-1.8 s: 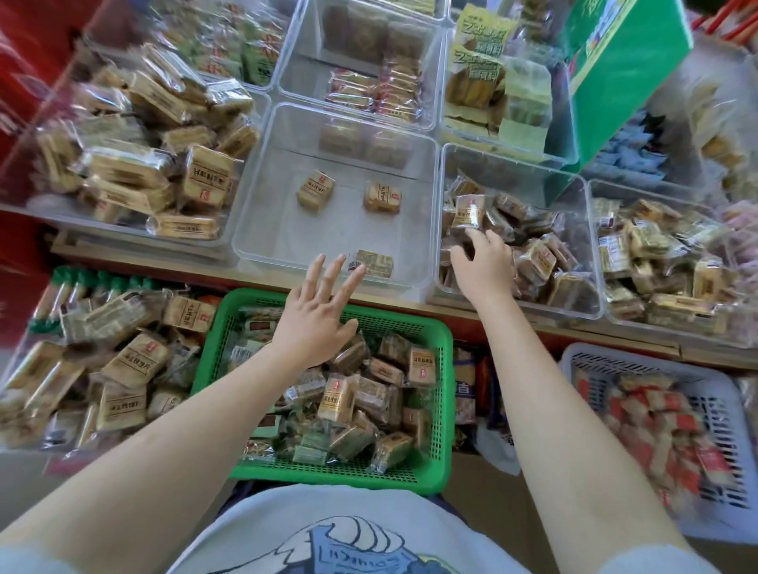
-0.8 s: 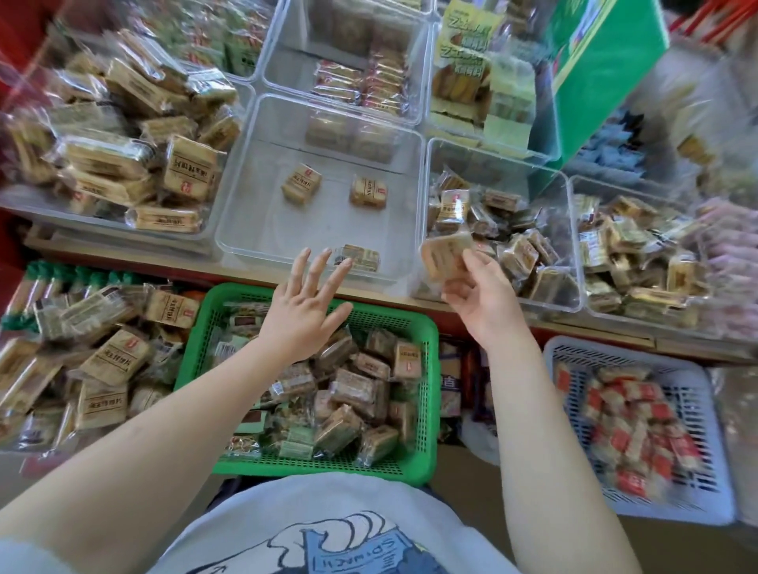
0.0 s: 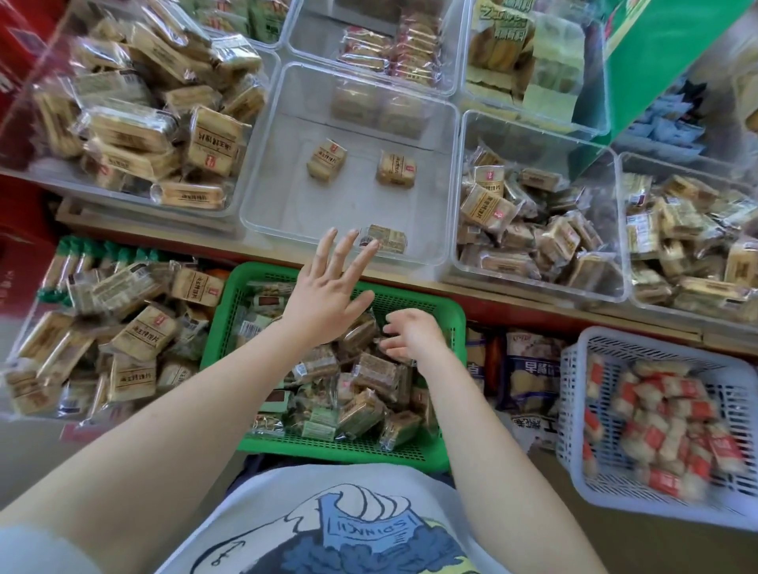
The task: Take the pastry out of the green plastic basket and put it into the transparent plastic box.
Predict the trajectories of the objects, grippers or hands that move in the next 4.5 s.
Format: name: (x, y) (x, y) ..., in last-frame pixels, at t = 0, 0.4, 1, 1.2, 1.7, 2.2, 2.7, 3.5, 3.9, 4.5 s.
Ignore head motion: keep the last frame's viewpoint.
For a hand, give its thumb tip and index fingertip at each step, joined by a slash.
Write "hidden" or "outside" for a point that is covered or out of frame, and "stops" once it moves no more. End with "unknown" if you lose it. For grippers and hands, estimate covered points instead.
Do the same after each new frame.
wrapped brown pastry: (359, 334) (353, 335) (526, 195) (501, 202) (485, 211) stops
wrapped brown pastry: (433, 347) (433, 347) (433, 347) (433, 347) (430, 340) (473, 286) (549, 205) stops
wrapped brown pastry: (395, 353) (395, 353) (395, 353) (395, 353) (395, 353) (395, 353) (395, 353) (392, 345) (388, 341) (514, 176)
right hand: (390, 319)/(386, 319) (366, 340)/(363, 309) (532, 206)/(535, 203) (511, 221)/(530, 201) (418, 347)/(433, 323) (483, 282)/(451, 269) (505, 235)/(508, 225) (406, 356)/(410, 348) (390, 350)/(399, 339) (511, 197)/(514, 193)

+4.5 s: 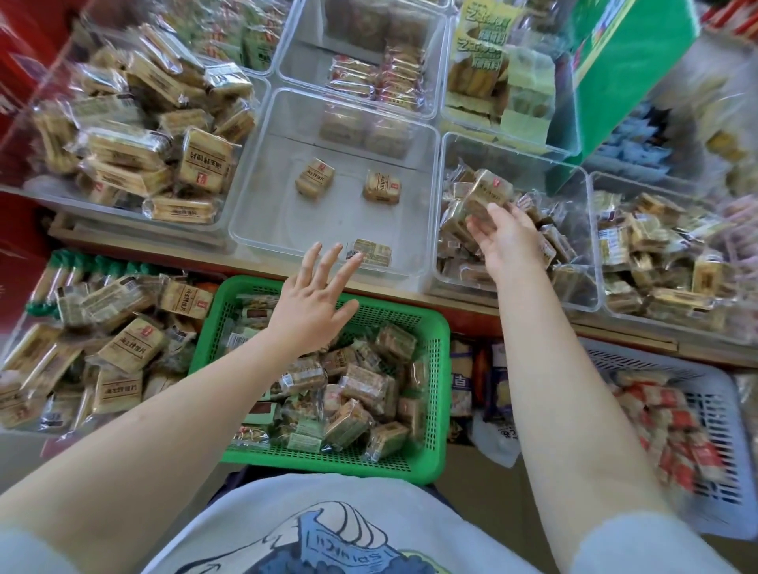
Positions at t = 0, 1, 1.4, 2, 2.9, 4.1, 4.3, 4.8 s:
wrapped brown pastry: (396, 342) (382, 339) (507, 207) (486, 220) stops
wrapped brown pastry: (364, 383) (364, 383) (364, 383) (364, 383) (509, 222) (513, 248) stops
wrapped brown pastry: (347, 425) (347, 425) (347, 425) (347, 425) (347, 425) (411, 349) (442, 302) (470, 180)
left hand: (357, 296)/(356, 250) (348, 299)/(352, 253) (344, 300)/(352, 253) (344, 300)/(354, 252) (345, 299)/(354, 251) (342, 309)/(350, 259) (345, 306)/(352, 256) (347, 301)/(355, 250)
right hand: (487, 212)/(491, 208) (378, 337)/(383, 338) (503, 215)/(521, 215) (375, 345)/(378, 342) (487, 240)/(508, 228) (422, 347)/(403, 329) (455, 296)/(426, 284) (460, 210)/(479, 176)

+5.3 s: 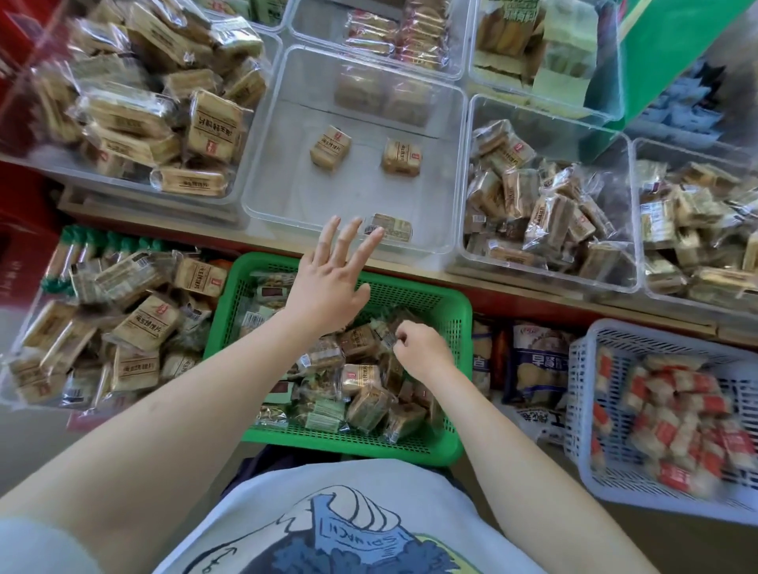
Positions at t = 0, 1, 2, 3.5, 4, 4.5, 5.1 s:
wrapped brown pastry: (360, 379) (357, 383) (638, 150) (564, 160) stops
wrapped brown pastry: (370, 407) (370, 407) (370, 407) (375, 383) (453, 265) (522, 177) (512, 180)
left hand: (367, 282)/(376, 226) (346, 332)/(352, 331) (547, 247)/(554, 191) (359, 357)/(359, 344) (444, 249)/(443, 260) (417, 252)/(415, 234) (353, 328)/(353, 314)
right hand: (398, 336)/(396, 333) (371, 384)/(381, 380) (632, 175)/(640, 173) (375, 365)/(393, 369) (474, 253)/(452, 261) (489, 219)/(505, 180) (382, 375)/(407, 366)

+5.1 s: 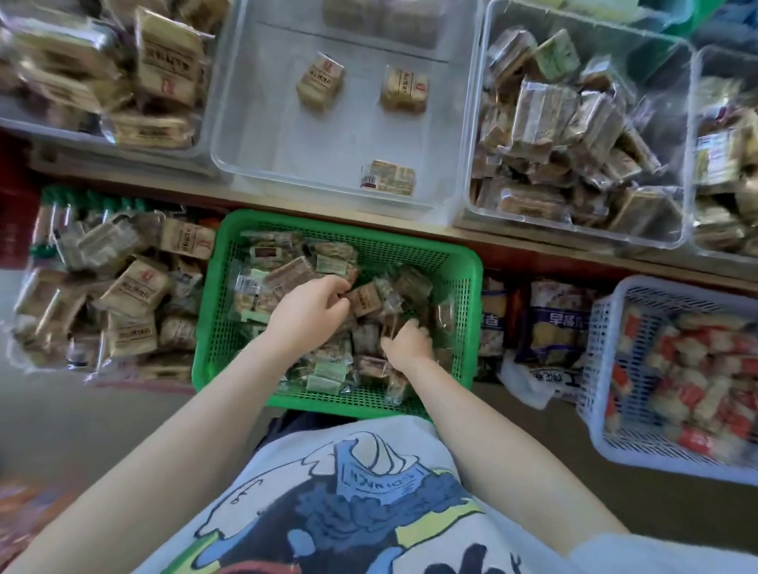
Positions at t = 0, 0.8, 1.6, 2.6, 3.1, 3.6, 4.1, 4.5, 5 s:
wrapped brown pastry: (392, 330) (403, 293) (494, 153) (483, 175) stops
wrapped brown pastry: hidden hidden hidden (371, 316) (419, 327) (409, 325) (548, 211) (584, 136) (584, 136)
left hand: (347, 293)/(348, 277) (406, 305)/(397, 280) (417, 238)/(424, 188) (326, 290)/(337, 290) (429, 342)/(418, 315) (398, 317)/(412, 310) (437, 192)/(441, 189) (429, 229)/(431, 181) (361, 312)/(367, 310)
right hand: (384, 337)/(411, 327) (424, 265)/(417, 278) (488, 162)/(501, 170) (412, 279)/(401, 285) (445, 313)/(432, 315) (477, 316)/(463, 314) (524, 221)/(568, 178) (602, 172)/(657, 140) (417, 383)/(404, 368)

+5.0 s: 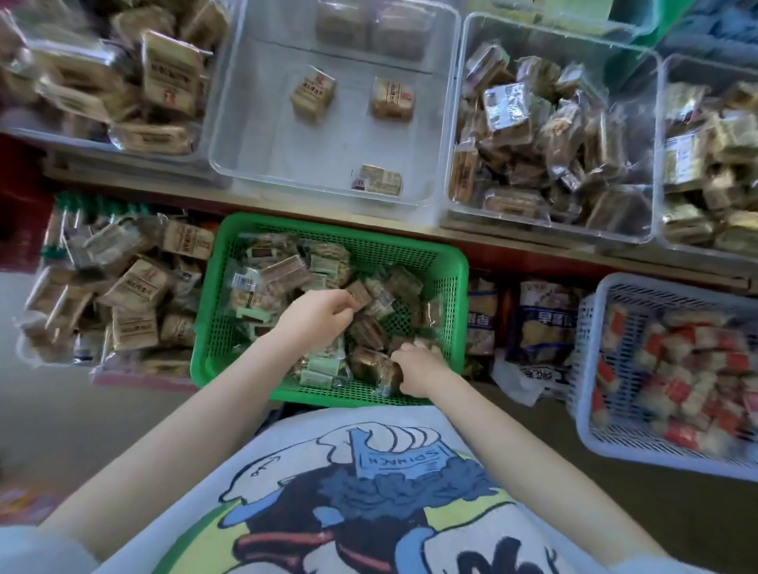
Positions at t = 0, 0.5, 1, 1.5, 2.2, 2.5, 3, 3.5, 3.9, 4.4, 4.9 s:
wrapped brown pastry: (388, 374) (417, 284) (559, 118) (540, 82) stops
wrapped brown pastry: (425, 359) (425, 359) (425, 359) (425, 359) (413, 290) (424, 242) (566, 124) (502, 175) stops
wrapped brown pastry: (366, 363) (366, 363) (366, 363) (366, 363) (366, 363) (366, 363) (366, 363) (366, 363) (393, 356) (452, 214) (576, 80)
left hand: (351, 306)/(357, 305) (404, 296)/(410, 268) (400, 202)/(390, 169) (361, 230)/(367, 207) (390, 292)/(390, 288) (412, 238)/(420, 215) (375, 231)/(383, 189) (368, 324)/(378, 318) (382, 362)/(382, 347) (418, 187)/(418, 189) (390, 189)/(389, 201)
right hand: (408, 377)/(396, 363) (408, 282)/(382, 289) (555, 128)/(571, 105) (424, 258)/(415, 260) (390, 310)/(415, 260) (436, 226)/(438, 210) (562, 134)/(543, 146) (464, 213)/(447, 225) (428, 322)/(413, 327) (450, 209)/(449, 203) (542, 109)/(587, 71)

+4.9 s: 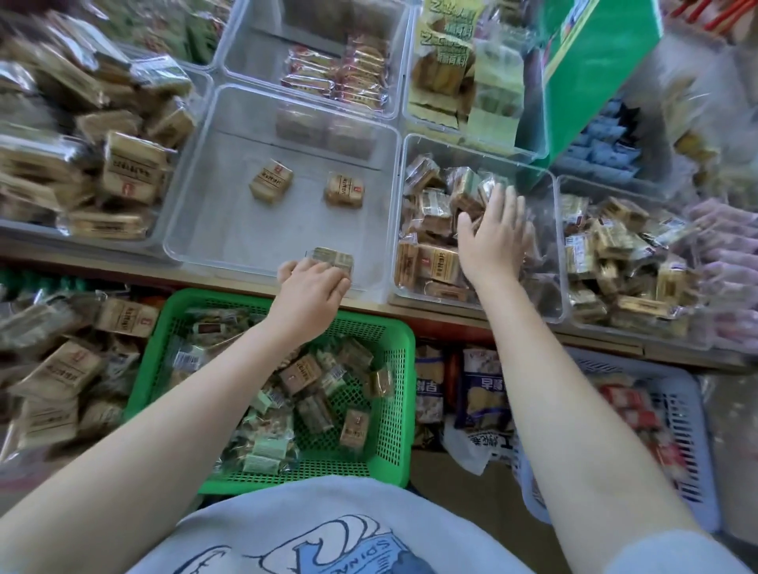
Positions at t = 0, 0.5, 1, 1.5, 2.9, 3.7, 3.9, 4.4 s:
wrapped brown pastry: (301, 374) (329, 353) (361, 330) (398, 304) (535, 209) stops
wrapped brown pastry: (380, 381) (380, 381) (380, 381) (380, 381) hidden (496, 288) (489, 290) (504, 298)
left hand: (343, 275)/(342, 284) (320, 380)/(321, 363) (317, 390)/(326, 363) (381, 300)/(375, 274) (310, 377)/(310, 373) (380, 300)/(382, 274) (373, 297)/(381, 272) (318, 366)/(321, 367)
right hand: (469, 214)/(502, 187) (356, 387)/(346, 393) (352, 403)/(340, 407) (407, 307)/(410, 298) (361, 396)/(365, 375) (505, 284)/(499, 282) (495, 284)/(486, 282) (355, 384)/(357, 373)

